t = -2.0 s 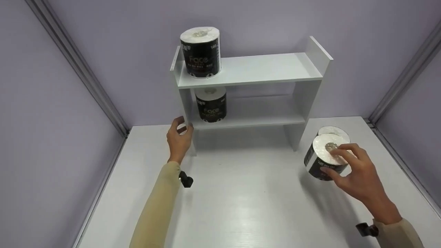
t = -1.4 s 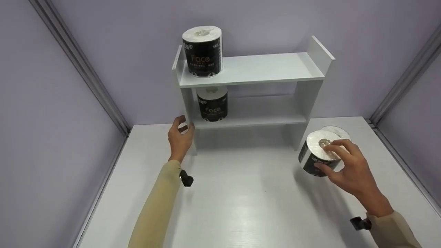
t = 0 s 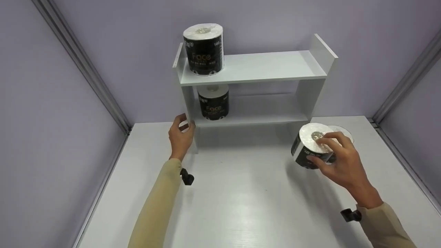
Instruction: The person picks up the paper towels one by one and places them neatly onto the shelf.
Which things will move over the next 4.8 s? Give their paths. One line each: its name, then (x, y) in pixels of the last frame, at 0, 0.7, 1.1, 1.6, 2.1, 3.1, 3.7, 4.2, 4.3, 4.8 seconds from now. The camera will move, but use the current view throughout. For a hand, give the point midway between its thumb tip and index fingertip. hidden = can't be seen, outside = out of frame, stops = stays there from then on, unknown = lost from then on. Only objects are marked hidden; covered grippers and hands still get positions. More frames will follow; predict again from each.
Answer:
black-wrapped paper roll: (312, 145) (309, 142) (308, 141) (305, 139) (303, 137) (298, 129) (296, 125) (294, 123) stops
right hand: (313, 150) (310, 146) (308, 145) (304, 143) (302, 141) (296, 132) (294, 128) (293, 127) stops

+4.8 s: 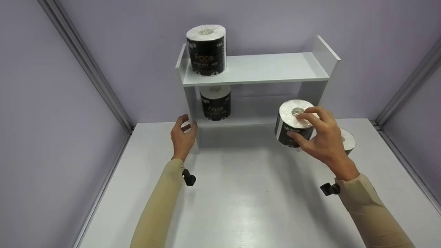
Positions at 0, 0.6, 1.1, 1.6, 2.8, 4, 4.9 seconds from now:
black-wrapped paper roll: (295, 123) (294, 120) (293, 116) (293, 114) (292, 110) stops
right hand: (293, 126) (293, 121) (292, 117) (290, 114) (288, 109) (286, 106) (293, 109)

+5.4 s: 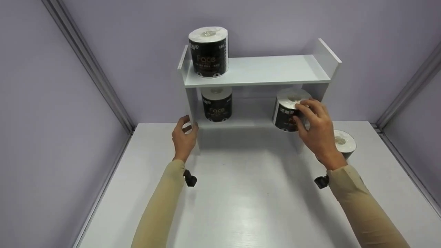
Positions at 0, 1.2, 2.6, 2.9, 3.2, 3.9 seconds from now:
right hand: (294, 110) (292, 105) (291, 101) stops

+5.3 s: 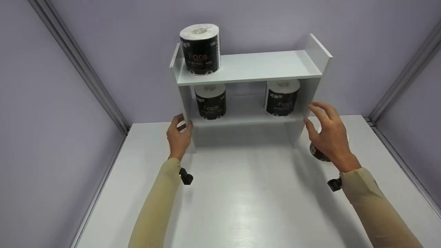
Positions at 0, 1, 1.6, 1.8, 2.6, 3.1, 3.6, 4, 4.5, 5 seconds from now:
black-wrapped paper roll: (320, 149) (320, 149) (320, 149) (320, 149) (326, 143) (325, 142) (325, 141) stops
right hand: (306, 112) (323, 127) (327, 135) (327, 138) (327, 140) (327, 140) (325, 140) (326, 140) stops

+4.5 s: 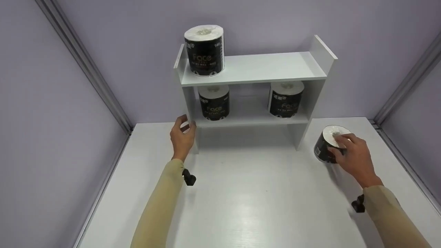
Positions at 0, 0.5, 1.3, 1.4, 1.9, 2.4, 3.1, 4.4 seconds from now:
black-wrapped paper roll: (332, 144) (334, 141) (336, 139) (336, 139) (336, 138) (332, 137) (330, 135) (329, 129)
right hand: (331, 143) (332, 140) (335, 137) (335, 137) (335, 137) (331, 136) (329, 134) (329, 129)

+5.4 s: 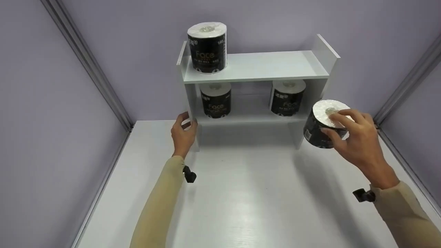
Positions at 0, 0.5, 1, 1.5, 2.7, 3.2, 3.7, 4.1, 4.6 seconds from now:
black-wrapped paper roll: (327, 124) (323, 124) (320, 121) (318, 117) (317, 111) (317, 109) (316, 105) (316, 101) (316, 98)
right hand: (325, 124) (321, 124) (317, 121) (315, 117) (315, 111) (315, 107) (314, 103) (314, 99) (314, 95)

